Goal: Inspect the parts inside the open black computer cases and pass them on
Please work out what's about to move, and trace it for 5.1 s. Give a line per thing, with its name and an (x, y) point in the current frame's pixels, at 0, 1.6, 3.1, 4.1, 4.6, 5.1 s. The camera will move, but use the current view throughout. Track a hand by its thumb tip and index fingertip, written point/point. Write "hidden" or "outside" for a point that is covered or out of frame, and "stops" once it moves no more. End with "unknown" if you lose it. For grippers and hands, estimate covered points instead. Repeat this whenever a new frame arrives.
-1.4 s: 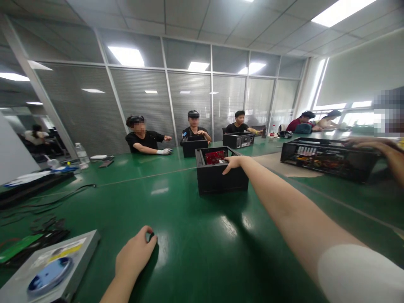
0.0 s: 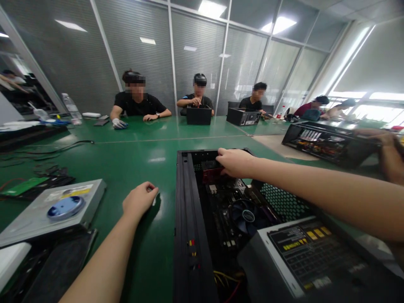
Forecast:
open black computer case: (259, 231) (192, 184) (151, 114) stops
open black computer case: (199, 115) (199, 115) (265, 208) (263, 242) stops
red graphics card with fan: (216, 175) (198, 160) hidden hidden hidden hidden
dark red graphics card: hidden hidden (241, 164) (213, 164) (219, 181) (216, 180)
left hand: (158, 189)/(155, 192) (114, 184)/(121, 182) (147, 181)/(144, 180) unknown
right hand: (223, 172)/(222, 164) (218, 199)/(228, 167) (278, 206)/(272, 195) (224, 165)/(219, 164) (231, 179)/(227, 178) (229, 179)/(224, 176)

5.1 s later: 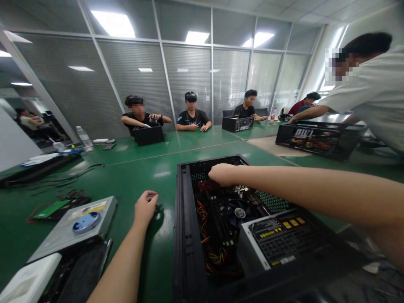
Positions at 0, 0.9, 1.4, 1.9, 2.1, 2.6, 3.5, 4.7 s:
open black computer case: (246, 231) (246, 231) (246, 231) (221, 220) (171, 179) (147, 132) stops
dark red graphics card: (210, 185) (212, 190) (221, 187) (221, 187) (221, 187) hidden hidden hidden
left hand: (159, 196)/(157, 196) (159, 196)/(157, 196) (159, 197)/(157, 197) (134, 199)/(131, 196) (120, 202)/(116, 200) (144, 194)/(141, 194) (159, 194)/(155, 192) (160, 196)/(159, 197)
right hand: (221, 183)/(217, 181) (224, 188)/(218, 185) (230, 173)/(222, 155) (252, 239)/(250, 224) (195, 188)/(205, 167) (179, 209)/(174, 187) (220, 188)/(219, 171) (220, 191)/(217, 182)

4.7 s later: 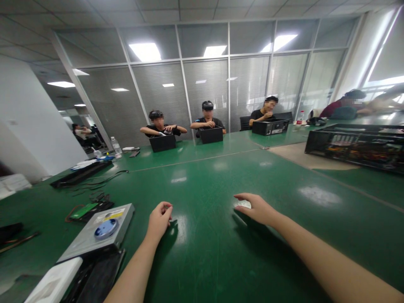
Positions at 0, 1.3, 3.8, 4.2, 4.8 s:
open black computer case: (211, 135) (235, 167) (225, 239) (174, 158) (161, 146)
left hand: (173, 207)/(172, 208) (173, 209)/(170, 211) (147, 206)/(148, 204) (157, 205)/(155, 203) (166, 206)/(164, 203)
right hand: (238, 208)/(234, 197) (236, 171)/(235, 160) (275, 292)/(265, 237) (178, 177)/(194, 168) (233, 213)/(234, 222)

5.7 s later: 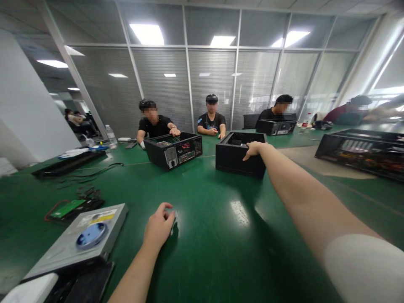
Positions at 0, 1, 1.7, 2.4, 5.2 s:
open black computer case: (241, 154) (303, 302) stops
dark red graphics card: hidden (262, 239) (242, 209) (246, 204) hidden
right hand: (242, 156)/(245, 146) (308, 265)/(279, 227) (250, 214)/(239, 201) (254, 202)/(248, 200) (227, 230)/(223, 193)

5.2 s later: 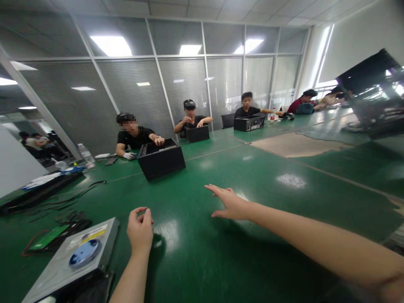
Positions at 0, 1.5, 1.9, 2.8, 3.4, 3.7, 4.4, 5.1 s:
open black computer case: (198, 133) (198, 133) (198, 133) (216, 162) (238, 199) (269, 245) stops
red graphics card with fan: hidden hidden hidden hidden (230, 175) (230, 175) (231, 181) (232, 186)
right hand: (213, 217)/(206, 187) (237, 190)/(234, 191) (236, 192)/(234, 193) (214, 166)/(217, 150) (263, 226)/(236, 186) (266, 225)/(248, 199) (234, 178)/(227, 174) (235, 182)/(225, 170)

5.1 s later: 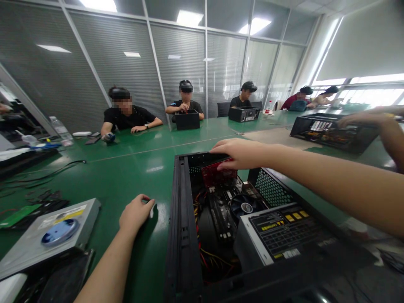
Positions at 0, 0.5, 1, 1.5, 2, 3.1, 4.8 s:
open black computer case: (252, 231) (180, 181) (134, 149) (128, 134) stops
dark red graphics card: hidden hidden hidden hidden hidden (209, 189) (206, 178)
left hand: (154, 199)/(150, 202) (138, 195)/(137, 196) (116, 199)/(113, 199) (130, 195)/(128, 193) (140, 194)/(137, 192) (144, 195)/(140, 192) (152, 195)/(150, 195)

